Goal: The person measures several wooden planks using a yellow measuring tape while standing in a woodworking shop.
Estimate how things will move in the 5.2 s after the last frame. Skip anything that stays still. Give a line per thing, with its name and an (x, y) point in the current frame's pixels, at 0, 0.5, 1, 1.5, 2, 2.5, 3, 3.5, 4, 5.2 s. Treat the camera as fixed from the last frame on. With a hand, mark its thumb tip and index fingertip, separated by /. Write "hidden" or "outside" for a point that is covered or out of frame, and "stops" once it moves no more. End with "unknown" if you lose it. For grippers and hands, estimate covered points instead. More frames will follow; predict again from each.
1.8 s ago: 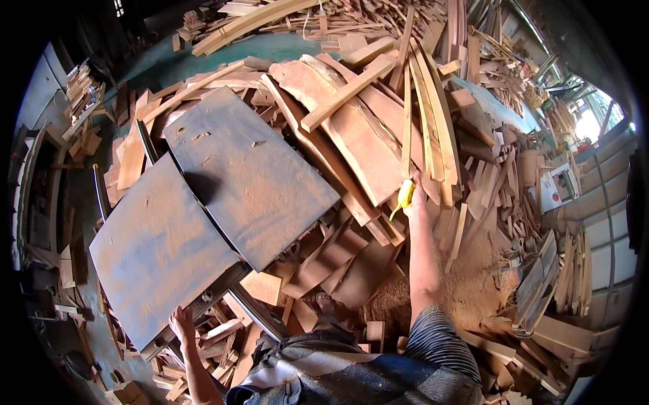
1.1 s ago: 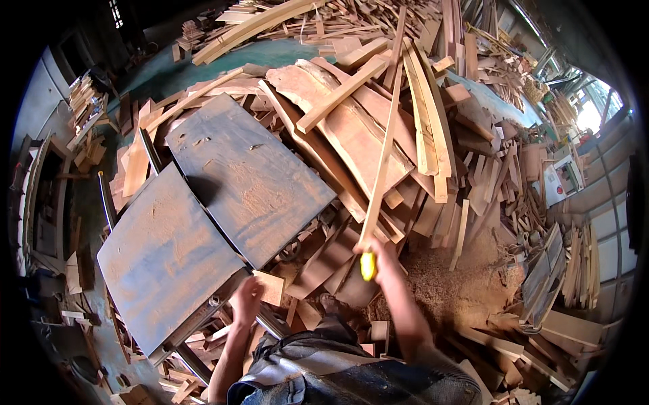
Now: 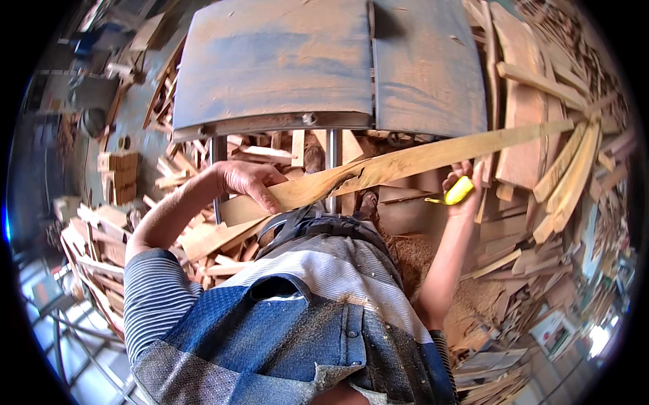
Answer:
yellow tape measure: (458, 190) (427, 173) (428, 172) (417, 173) (429, 163) (449, 157) (445, 157) (439, 157) (428, 162) (321, 158)
long pale wooden plank: (390, 167) (367, 152) (415, 151) (421, 151) (380, 145) (353, 161) (362, 163) (379, 155) (401, 153) (340, 90)
left hand: (276, 217)/(289, 206) (277, 198)/(272, 175) (282, 202)/(273, 208) (294, 198)/(288, 204) (276, 189)/(275, 168) (285, 195)/(271, 188) (290, 210)/(283, 187) (287, 207)/(280, 188) (288, 208)/(275, 199) (266, 113)/(273, 84)
right hand: (483, 165)/(464, 156) (438, 138)/(433, 141) (444, 144)/(431, 147) (428, 145)/(422, 146) (442, 138)/(431, 143) (458, 130)/(451, 138) (452, 132)/(446, 140) (448, 133)/(441, 142) (439, 139)/(430, 139) (308, 129)/(308, 135)

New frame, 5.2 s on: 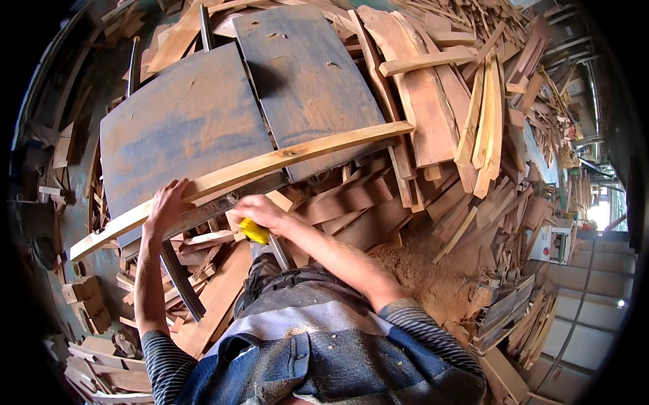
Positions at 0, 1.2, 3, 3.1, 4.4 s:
yellow tape measure: (255, 231) (367, 259) (299, 254) (297, 258) (319, 151)
long pale wooden plank: (243, 170) (192, 197) (178, 208) stops
left hand: (192, 209)/(187, 180) (164, 217)/(160, 198) (280, 250)/(282, 244) (277, 252)/(280, 248) (166, 212)/(160, 218)
right hand: (233, 211)/(235, 215) (364, 242)/(363, 243) (304, 250)/(289, 244) (304, 255)/(287, 249) (327, 156)/(313, 145)

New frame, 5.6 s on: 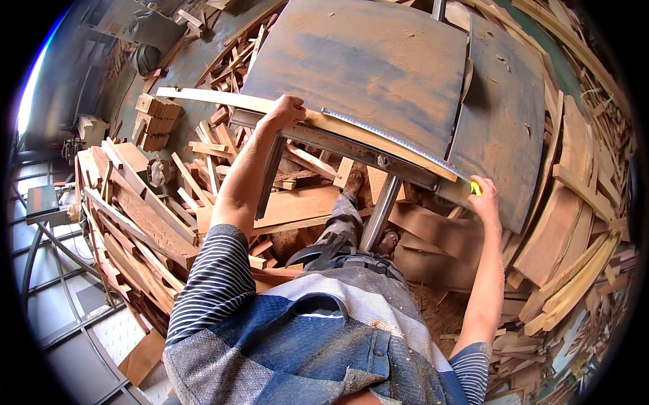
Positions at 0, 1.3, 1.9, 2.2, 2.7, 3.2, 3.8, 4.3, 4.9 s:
yellow tape measure: (476, 188) (439, 200) (435, 200) (431, 228) (405, 285) (410, 288) (452, 207) (452, 175) (462, 196)
long pale wooden plank: (309, 118) (329, 124) (325, 123) (329, 110) (339, 74) (350, 49) (327, 99) (310, 126) (319, 126)
sliding saw table: (360, 73) (360, 73) (360, 73) (370, 61) (376, 37) (384, 18) (371, 54) (363, 73) (363, 73)
left hand: (303, 113)/(295, 114) (381, 157)/(384, 134) (379, 155)/(377, 133) (383, 140)/(380, 120) (397, 104)/(394, 85) (408, 75)/(403, 61) (392, 132)/(388, 112) (383, 166)/(380, 143) (304, 123)/(298, 127)
right hand: (475, 196)/(474, 177) (443, 191)/(450, 181) (433, 191)/(443, 178) (427, 222)/(435, 210) (403, 281)/(408, 276) (410, 283)/(416, 278) (444, 203)/(453, 193) (438, 185)/(444, 166) (451, 198)/(461, 172)

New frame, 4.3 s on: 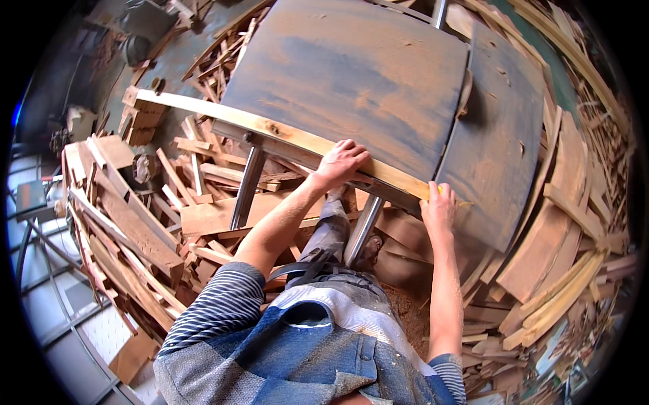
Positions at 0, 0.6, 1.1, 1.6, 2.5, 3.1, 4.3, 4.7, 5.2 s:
yellow tape measure: (439, 192) (448, 224) (421, 251) (413, 238) (491, 236) (517, 242) (335, 156) (330, 163) (374, 231)
long pale wooden plank: (294, 136) (303, 139) (285, 137) (318, 97) (380, 153) (386, 172) (397, 175) stops
left hand: (368, 181)/(367, 157) (287, 135)/(282, 137) (265, 99)/(266, 103) (357, 115)/(344, 105) (345, 145)/(347, 125) (345, 166)/(350, 144) (361, 160)/(349, 160) (359, 164)/(347, 162) (409, 231)/(399, 228)
right hand: (424, 201)/(432, 183) (436, 223)/(449, 200) (417, 249)/(429, 237) (401, 240)/(430, 230) (489, 235)/(497, 223) (493, 237)/(504, 224) (521, 246)/(523, 244) (516, 241)/(518, 239) (511, 258)/(509, 257)

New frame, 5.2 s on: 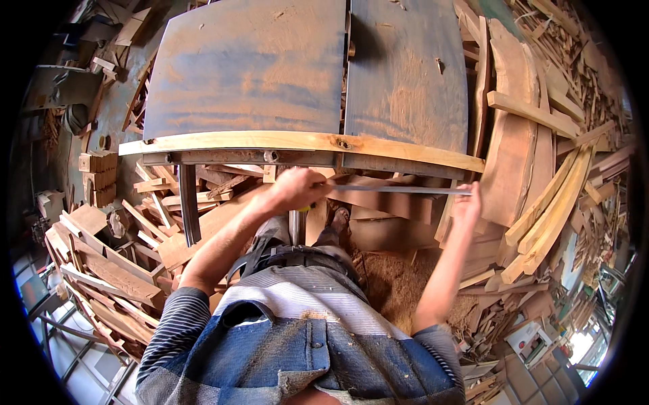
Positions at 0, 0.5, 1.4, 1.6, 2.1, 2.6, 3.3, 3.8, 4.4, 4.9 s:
yellow tape measure: (302, 202) (349, 234) (420, 179) (415, 178) (412, 177) (414, 158) (423, 90) (446, 145) (414, 236) (415, 297)
long pale wooden plank: (304, 141) (304, 141) (300, 140) (299, 140) (296, 142) (295, 120) (244, 41) (239, 76) (233, 146) (233, 147)
sliding saw table: (248, 69) (248, 69) (248, 69) (248, 69) (249, 72) (251, 56) outside (259, 19) (257, 70) (241, 78)
pale wooden offcut strip: hidden hidden hidden hidden hidden hidden (416, 67) (439, 112) (441, 209) (424, 289)
left hand: (329, 191)/(321, 191) (361, 215)/(360, 215) (295, 153)/(291, 131) (291, 153)/(285, 131) (287, 153)/(279, 132) (289, 131)/(280, 112) (300, 49)/(292, 35) (294, 84)/(286, 67) (280, 157)/(272, 137) (234, 161)/(229, 135)
right hand: (476, 185)/(473, 185) (364, 204)/(361, 197) (422, 162)/(425, 141) (416, 162)/(418, 143) (409, 163)/(413, 142) (410, 141)/(414, 122) (416, 74)/(418, 59) (439, 123)/(450, 106) (435, 212)/(431, 215) (436, 293)/(426, 293)

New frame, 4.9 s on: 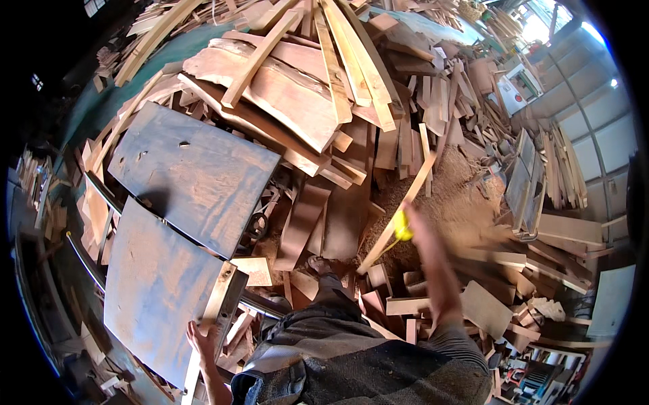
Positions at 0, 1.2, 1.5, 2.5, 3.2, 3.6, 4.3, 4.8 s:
yellow tape measure: (403, 225) (270, 253) (280, 230) (290, 249) (372, 273) (346, 258) (204, 188) (251, 193)
long pale wooden plank: (209, 322) (208, 338) (211, 324) (210, 321) (158, 284) (144, 273) (160, 296) (184, 314)
sliding saw table: (162, 289) (171, 289) (171, 289) (171, 289) (127, 256) (120, 248) (132, 261) (147, 270)
small knotty wood block: hidden hidden hidden hidden hidden (175, 195) (177, 194) (223, 178)
left hand: (214, 327)/(193, 320) (215, 323)/(209, 321) (216, 295)/(214, 294) (226, 311)/(206, 309) (170, 272)/(155, 271) (156, 259)/(144, 258) (178, 276)/(162, 273) (201, 296)/(184, 293)
right hand: (405, 202)/(404, 212) (244, 250)/(243, 241) (256, 222)/(258, 211) (268, 238)/(267, 230) (355, 261)/(357, 257) (328, 243)/(330, 237) (189, 191)/(177, 179) (229, 187)/(227, 178)

